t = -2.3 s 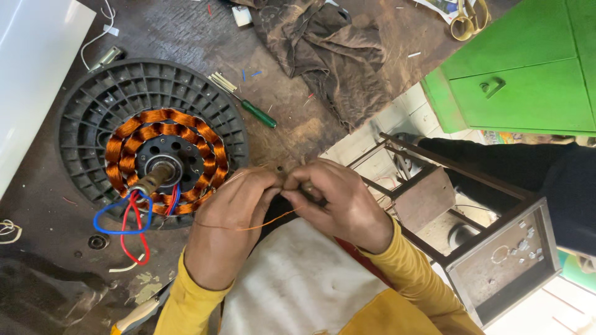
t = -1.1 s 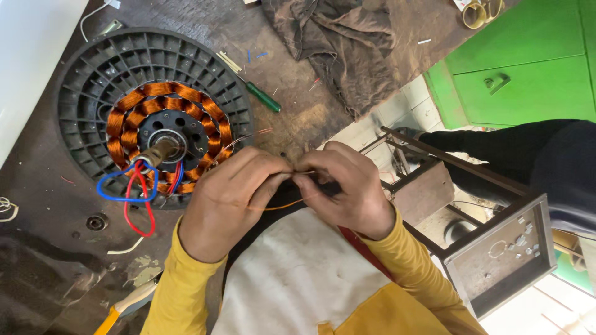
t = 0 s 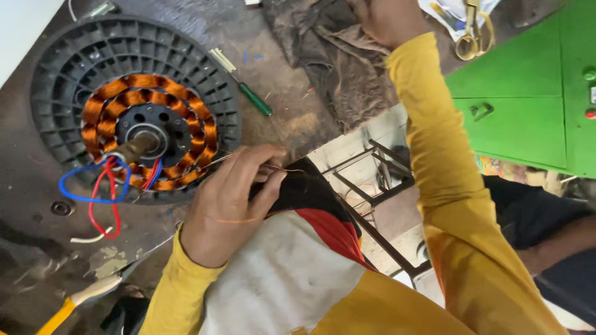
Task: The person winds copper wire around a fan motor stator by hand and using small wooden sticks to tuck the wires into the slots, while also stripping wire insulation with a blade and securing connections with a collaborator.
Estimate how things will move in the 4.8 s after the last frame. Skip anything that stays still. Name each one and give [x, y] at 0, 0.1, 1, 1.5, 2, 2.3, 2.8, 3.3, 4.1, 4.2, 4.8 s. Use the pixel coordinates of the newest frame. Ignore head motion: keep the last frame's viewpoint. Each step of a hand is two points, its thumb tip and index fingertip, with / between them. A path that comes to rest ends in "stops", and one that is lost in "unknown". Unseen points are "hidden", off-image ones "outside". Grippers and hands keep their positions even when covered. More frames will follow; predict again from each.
black-handled scissors: hidden hidden [419, 22] [407, 147] [316, 180] [310, 177] [315, 178] [332, 68] [323, 49] stops
left hand: [281, 179]/[276, 154] [283, 183]/[278, 153] [263, 187]/[273, 164] [293, 171]/[295, 158] [293, 167]/[296, 157] [286, 173]/[292, 160] [288, 172]/[290, 157] [270, 186]/[288, 157] [297, 164]/[289, 151] [299, 165]/[290, 148] [300, 158]/[293, 140]

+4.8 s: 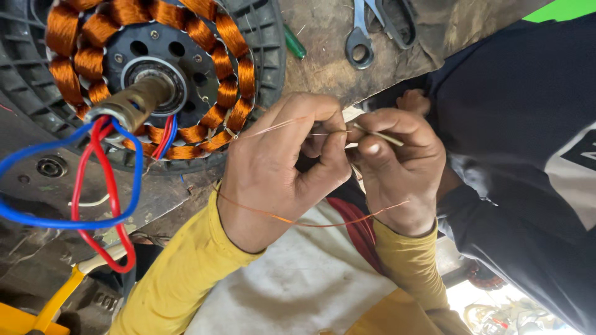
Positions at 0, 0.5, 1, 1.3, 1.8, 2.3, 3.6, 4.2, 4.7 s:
thin cream insulation sleeve: [380, 136] hidden hidden hidden [366, 136] hidden [371, 136] [367, 137] [369, 142]
left hand: [342, 143]/[336, 118] [329, 145]/[323, 123] [308, 147]/[303, 128] [303, 141]/[300, 119] [305, 142]/[300, 123] [308, 143]/[302, 124] [332, 154]/[329, 127] [330, 159]/[327, 126] [327, 152]/[325, 127]
right hand: [375, 142]/[372, 128] [343, 139]/[344, 117] [341, 157]/[358, 145] [330, 152]/[338, 136] [350, 152]/[350, 134] [340, 193]/[331, 185] [364, 145]/[364, 126] [359, 145]/[362, 128] [354, 147]/[362, 132]

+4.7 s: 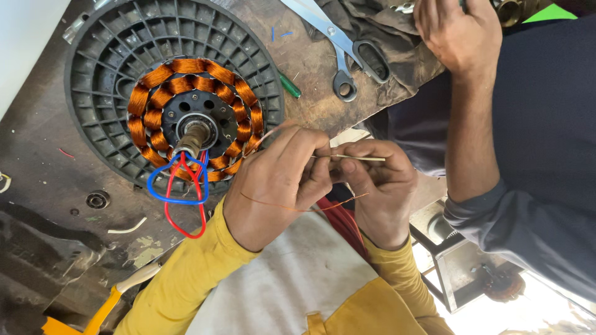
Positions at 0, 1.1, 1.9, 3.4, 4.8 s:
copper-wound fan stator with shaft: [196, 121] [196, 121] [191, 123] [196, 137] [185, 142]
round black ribbed plastic stand: [175, 97] [175, 97] [167, 98] [156, 131] [156, 131]
thin cream insulation sleeve: [359, 158] [346, 153] [314, 149] [247, 164] hidden
left hand: [327, 167]/[322, 147] [310, 169]/[308, 137] [256, 163]/[265, 133] [252, 217]/[237, 209] [188, 260]/[173, 254]
right hand: [348, 164]/[353, 151] [339, 159]/[339, 147] [298, 155]/[300, 137] [265, 164]/[257, 151] [189, 166]/[163, 158]

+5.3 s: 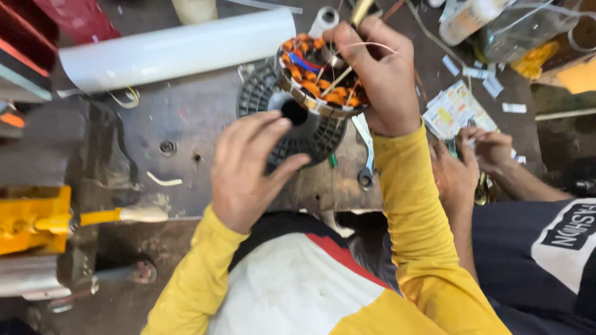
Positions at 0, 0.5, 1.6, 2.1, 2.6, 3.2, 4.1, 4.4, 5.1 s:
copper-wound fan stator with shaft: [326, 74] [326, 80] [326, 93] [322, 95] [309, 106] [307, 117] stops
thin cream insulation sleeve: [337, 80] [339, 79] hidden hidden hidden hidden hidden [294, 142] [303, 140]
left hand: [301, 155]/[282, 124] [329, 121]/[327, 93] [320, 103]/[336, 88] [311, 109]/[328, 93] [308, 115]/[321, 103] [305, 122]/[308, 109] [298, 125]/[297, 112] [266, 140]/[256, 125] [298, 145]/[284, 143]
right hand: [340, 36]/[330, 38] [348, 35]/[334, 47] [331, 64]/[337, 74] [327, 64]/[331, 68] [310, 93]/[317, 84] [315, 135]/[320, 125] [305, 143]/[308, 138] [303, 144]/[308, 139] [310, 150]/[314, 139]

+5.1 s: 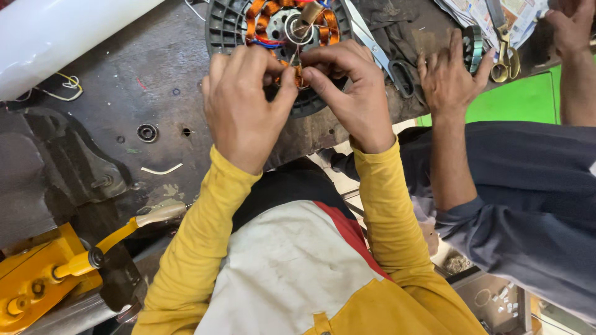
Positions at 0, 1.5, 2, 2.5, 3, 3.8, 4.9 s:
copper-wound fan stator with shaft: [292, 37] outside outside outside outside outside hidden
thin cream insulation sleeve: [296, 63] hidden hidden outside outside outside hidden
left hand: [293, 73]/[276, 76] [458, 47]/[474, 5] outside outside outside [469, 6]/[417, 19] outside
right hand: [308, 74]/[309, 58] outside outside outside outside outside unknown

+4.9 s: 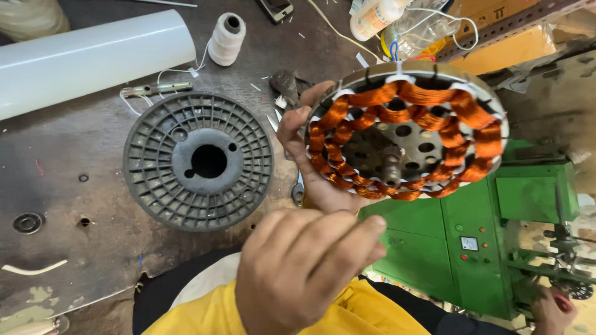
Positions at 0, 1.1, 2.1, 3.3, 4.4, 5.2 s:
copper-wound fan stator with shaft: hidden [191, 183] [206, 172] stops
black-handled scissors: [294, 163] [294, 163] [294, 163] [296, 201] [365, 231] [314, 181]
thin cream insulation sleeve: hidden hidden [223, 211] [193, 239] [362, 221] hidden
left hand: [385, 248]/[375, 216] [185, 249]/[179, 225] [218, 222]/[204, 224] [201, 252]/[197, 239] [369, 233]/[372, 219] [268, 269]/[266, 255]

